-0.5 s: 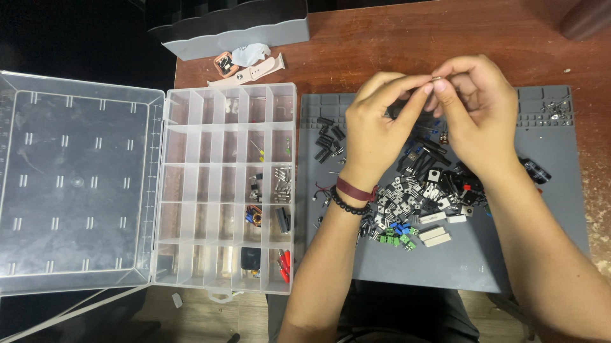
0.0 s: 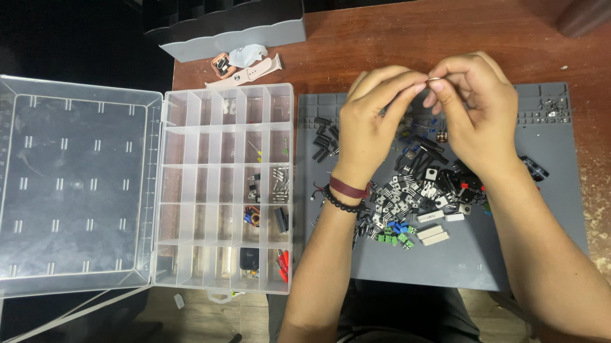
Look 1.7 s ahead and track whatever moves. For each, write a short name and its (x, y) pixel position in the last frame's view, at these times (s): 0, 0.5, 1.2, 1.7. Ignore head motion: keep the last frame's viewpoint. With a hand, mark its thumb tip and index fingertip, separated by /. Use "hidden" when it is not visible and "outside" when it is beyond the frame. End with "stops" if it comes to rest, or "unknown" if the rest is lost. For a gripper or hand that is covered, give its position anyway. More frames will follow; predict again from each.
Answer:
small electronic component with thin wire leads: (432, 79) (426, 87) (423, 88) (426, 78)
left hand: (416, 88)/(425, 78) (409, 90)/(418, 89) (415, 92)/(413, 91) (415, 85)/(418, 82)
right hand: (434, 77)/(433, 77) (430, 85)/(427, 85) (423, 90)/(428, 89) (423, 84)/(418, 72)

